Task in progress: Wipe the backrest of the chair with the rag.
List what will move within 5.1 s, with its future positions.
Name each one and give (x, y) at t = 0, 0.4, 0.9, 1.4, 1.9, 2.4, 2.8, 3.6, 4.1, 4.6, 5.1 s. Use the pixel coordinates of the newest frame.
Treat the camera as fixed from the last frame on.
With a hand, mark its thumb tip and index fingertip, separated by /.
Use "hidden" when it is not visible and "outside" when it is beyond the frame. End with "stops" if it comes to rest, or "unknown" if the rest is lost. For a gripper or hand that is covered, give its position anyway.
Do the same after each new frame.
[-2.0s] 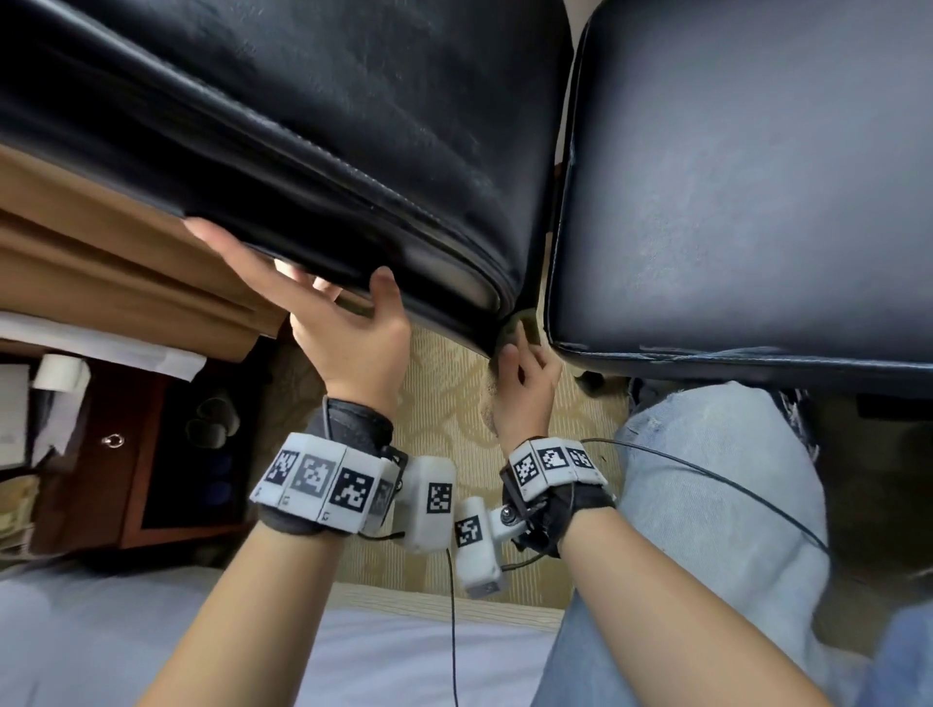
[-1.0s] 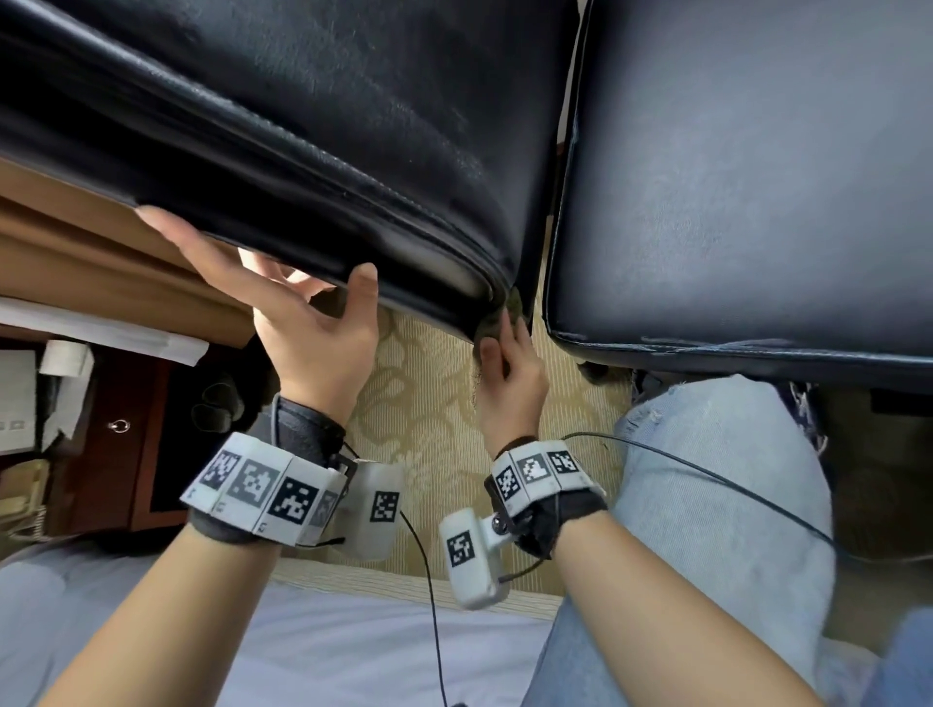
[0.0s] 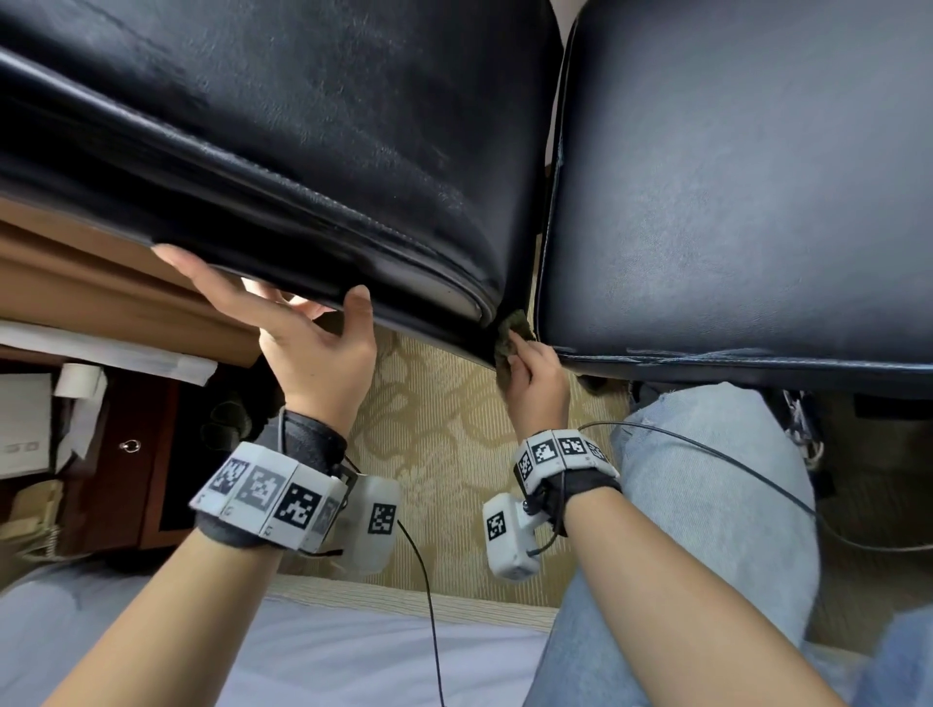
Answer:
olive green rag: (509, 338) (499, 361) (531, 416) (502, 347) (514, 403) (509, 361) (494, 369) (460, 349) (486, 370) (467, 372) (474, 334)
black leather office chair: (493, 172) (496, 176) (491, 190) (484, 190) (479, 203) (477, 204) (484, 193) (403, 173) (425, 187) (420, 177) (422, 168)
left hand: (354, 286)/(273, 236) (357, 284)/(276, 249) (354, 290)/(267, 241) (356, 291)/(268, 249) (366, 295)/(291, 268) (360, 293)/(288, 256) (356, 286)/(295, 282) (350, 298)/(194, 246) (355, 293)/(244, 239) (352, 296)/(246, 249) (355, 297)/(256, 251)
right hand: (515, 356)/(508, 332) (516, 355)/(515, 335) (556, 392)/(552, 412) (502, 365)/(509, 344) (535, 377)/(529, 380) (509, 364)/(523, 347) (499, 347)/(514, 320) (467, 311)/(514, 267) (495, 349)/(522, 313) (481, 324)/(502, 317) (467, 301)/(505, 254)

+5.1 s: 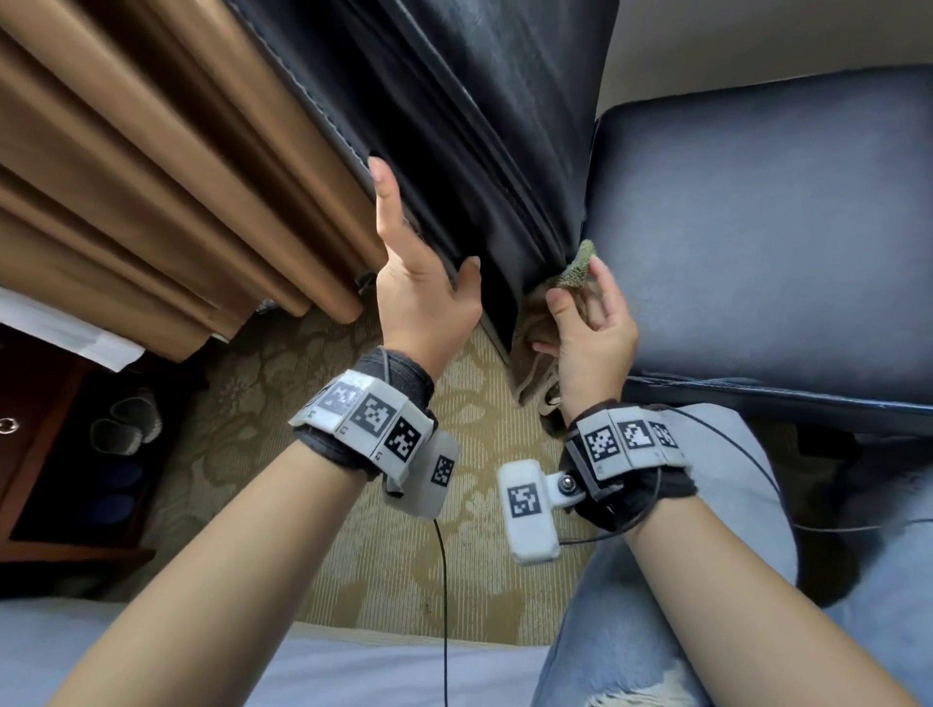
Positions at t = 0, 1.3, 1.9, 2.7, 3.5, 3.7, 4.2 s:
olive green rag: (545, 321) (527, 255) (455, 135) (601, 367) (487, 413) (447, 412) (490, 371)
black leather office chair: (554, 168) (524, 91) (546, 27) (549, 172) (544, 176) (544, 176) (547, 205)
left hand: (464, 261)/(378, 201) (438, 269)/(398, 171) (397, 260)/(408, 190) (413, 285)/(397, 178) (481, 393)/(487, 367) (447, 391)/(449, 376) (474, 354)/(467, 347)
right hand: (551, 289)/(586, 258) (525, 235)/(564, 182) (422, 120)/(452, 31) (616, 312)/(628, 290) (528, 338)/(497, 334) (534, 300)/(565, 249) (504, 333)/(575, 231)

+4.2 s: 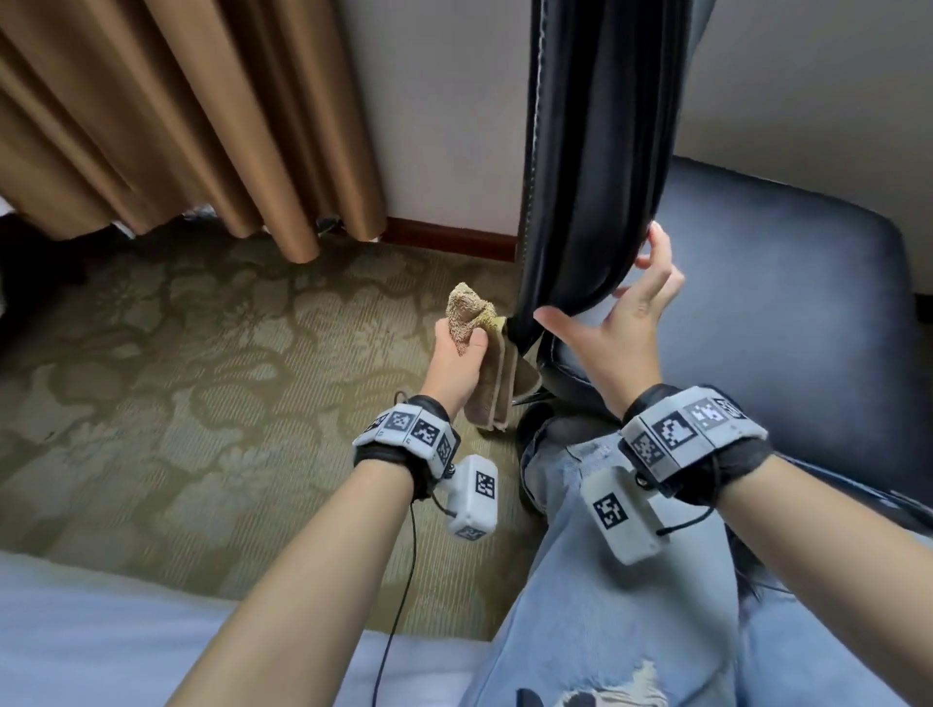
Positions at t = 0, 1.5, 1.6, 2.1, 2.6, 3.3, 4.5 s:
black leather office chair: (634, 197) (619, 184) (619, 179) (608, 182) (607, 189) (602, 191) (608, 183)
left hand: (480, 328)/(469, 320) (483, 348)/(453, 313) (487, 343)/(459, 308) (482, 341)/(459, 305) (485, 359)/(452, 331) (478, 335)/(452, 314) (477, 338)/(449, 308)
right hand: (539, 311)/(641, 234) (567, 260)/(630, 213) (563, 256)/(632, 202) (561, 253)/(626, 192) (564, 247)/(627, 193) (561, 247)/(624, 194) (564, 252)/(638, 182)

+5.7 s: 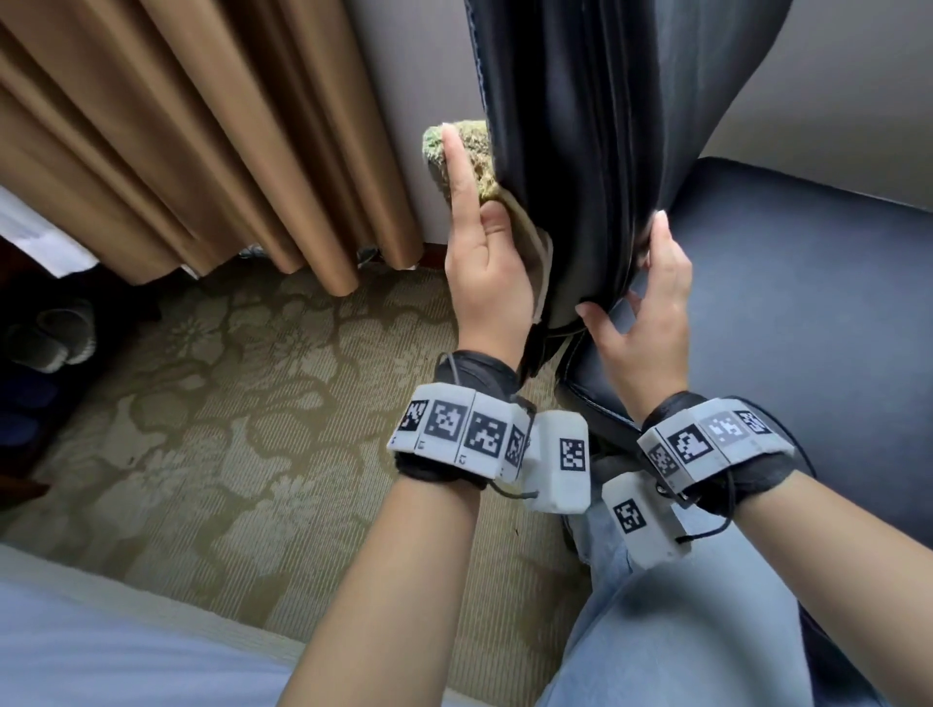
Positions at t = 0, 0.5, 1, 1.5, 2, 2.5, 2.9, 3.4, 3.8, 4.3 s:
olive green rag: (485, 189) (491, 216) (489, 153) (456, 13) outside outside (472, 22) outside outside outside
black leather office chair: (641, 189) (656, 189) (679, 104) (632, 38) (601, 16) outside outside outside outside outside
left hand: (484, 209)/(435, 158) (499, 232)/(439, 182) (503, 188)/(446, 102) (463, 73)/outside (466, 16)/outside outside (483, 90)/outside outside outside outside
right hand: (585, 304)/(659, 225) (596, 308)/(664, 212) (626, 185)/(693, 79) (586, 154)/(665, 22) (578, 155)/(660, 29) (580, 158)/(653, 28) (581, 157)/(650, 34) (579, 156)/(650, 28) (590, 123)/outside (583, 95)/outside

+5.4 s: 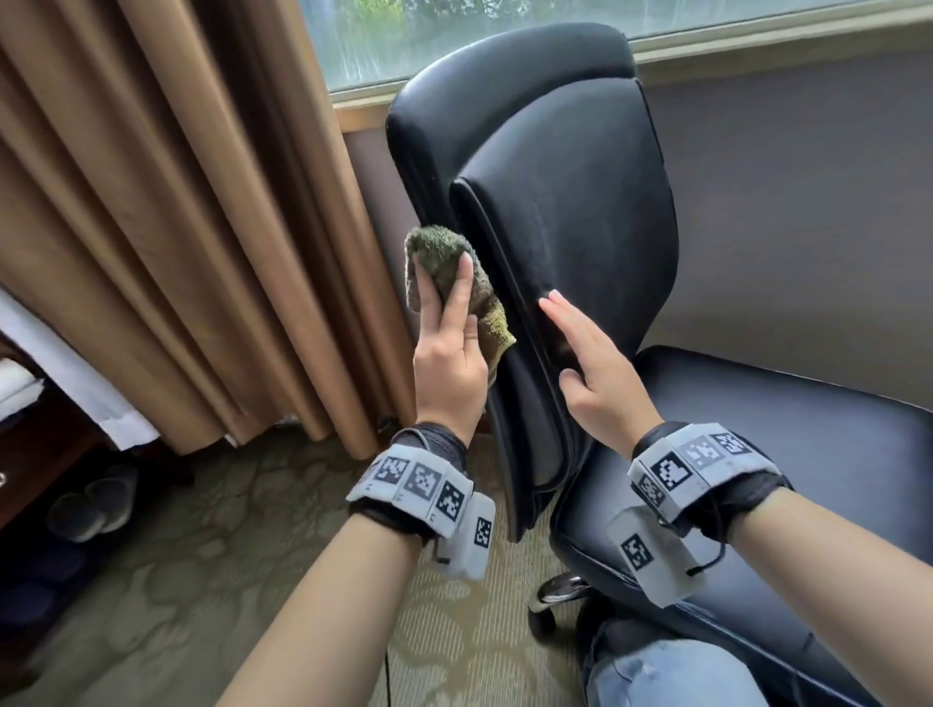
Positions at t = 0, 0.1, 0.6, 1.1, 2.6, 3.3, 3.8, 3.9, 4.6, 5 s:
olive green rag: (452, 284) (456, 300) (483, 369) (483, 412) (667, 570) (746, 481) (762, 530) (759, 549) (766, 514) (767, 550)
black leather office chair: (598, 313) (601, 315) (595, 337) (619, 364) stops
left hand: (464, 314)/(457, 259) (474, 330)/(474, 278) (507, 393)/(499, 352) (490, 422)/(469, 385) (647, 532)/(651, 482) (633, 438)/(638, 449) (699, 519)/(691, 490) (684, 515)/(691, 492) (644, 493)/(678, 450) (677, 458)/(715, 502)
right hand: (574, 375)/(539, 300) (576, 377)/(538, 303) (604, 411)/(565, 343) (631, 409)/(590, 350) (650, 486)/(638, 466) (750, 389)/(736, 385) (759, 424)/(746, 463) (759, 474)/(753, 503) (898, 501)/(833, 470) (826, 490)/(861, 511)

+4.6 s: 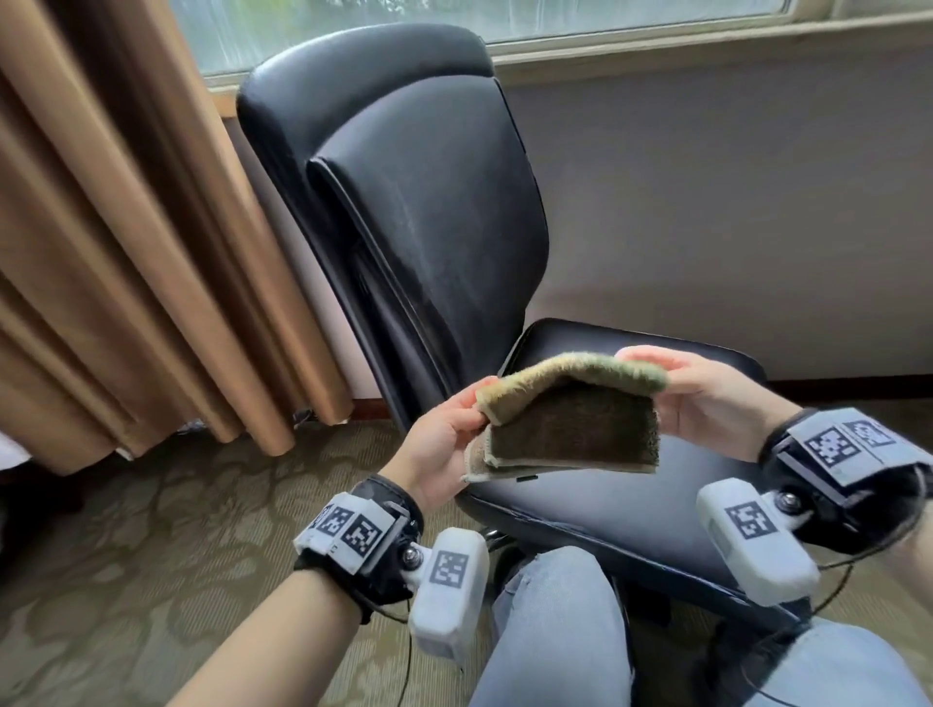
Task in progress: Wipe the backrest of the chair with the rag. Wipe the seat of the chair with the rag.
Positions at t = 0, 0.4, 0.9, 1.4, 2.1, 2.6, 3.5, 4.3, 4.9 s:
olive green rag: (571, 415) (572, 442) (577, 426) (490, 300) (393, 244) (425, 252) (571, 402) (602, 434) (522, 426)
black leather office chair: (475, 318) (475, 318) (475, 318) (475, 318) (479, 263) (478, 256) (475, 328) (494, 325) (487, 330)
left hand: (494, 418)/(517, 380) (514, 385)/(543, 415) (559, 435)/(566, 417) (474, 306)/(457, 307) (372, 260)/(322, 293) (337, 208)/(235, 138) (402, 352)/(342, 332) (407, 346)/(355, 312) (409, 389)/(377, 359)
right hand: (635, 384)/(607, 374) (597, 386)/(630, 403) (614, 425)/(581, 386) (523, 293)/(513, 255) (376, 237)/(394, 198) (411, 288)/(418, 240) (591, 377)/(575, 364) (606, 411)/(592, 392) (519, 415)/(520, 379)

